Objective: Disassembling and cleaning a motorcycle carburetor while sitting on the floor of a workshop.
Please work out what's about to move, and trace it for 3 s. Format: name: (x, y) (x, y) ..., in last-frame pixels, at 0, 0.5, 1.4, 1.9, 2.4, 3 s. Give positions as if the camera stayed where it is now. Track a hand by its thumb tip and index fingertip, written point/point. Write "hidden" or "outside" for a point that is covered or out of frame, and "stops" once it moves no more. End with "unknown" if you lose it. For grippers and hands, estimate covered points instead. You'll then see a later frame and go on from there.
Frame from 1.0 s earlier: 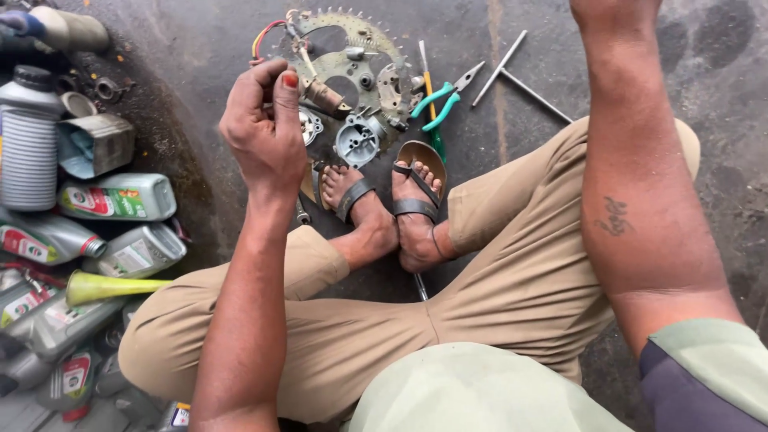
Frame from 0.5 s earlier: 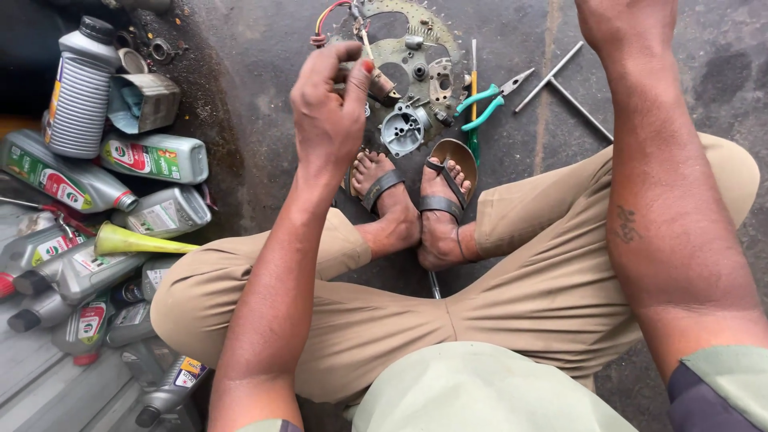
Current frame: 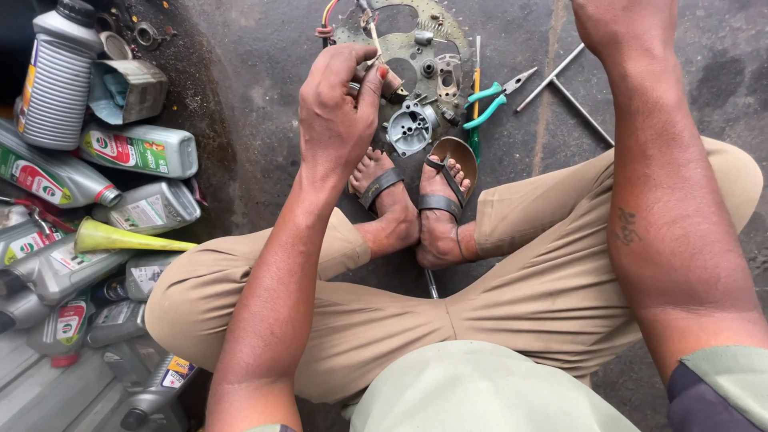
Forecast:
screwdriver with green handle and yellow shaft: (476, 103) (476, 103) (473, 111) (469, 118) outside outside
teal-handled pliers: (498, 96) (498, 96) (505, 98) (504, 131) stops
left hand: (380, 66)/(372, 54) (378, 71)/(373, 58) (383, 66)/(376, 45) (395, 24)/outside (417, 26)/outside (454, 150)/(426, 102)
right hand: outside/(645, 2) (507, 85)/(505, 66) (465, 142)/(483, 141) (464, 124)/(470, 140) outside/(624, 14) outside

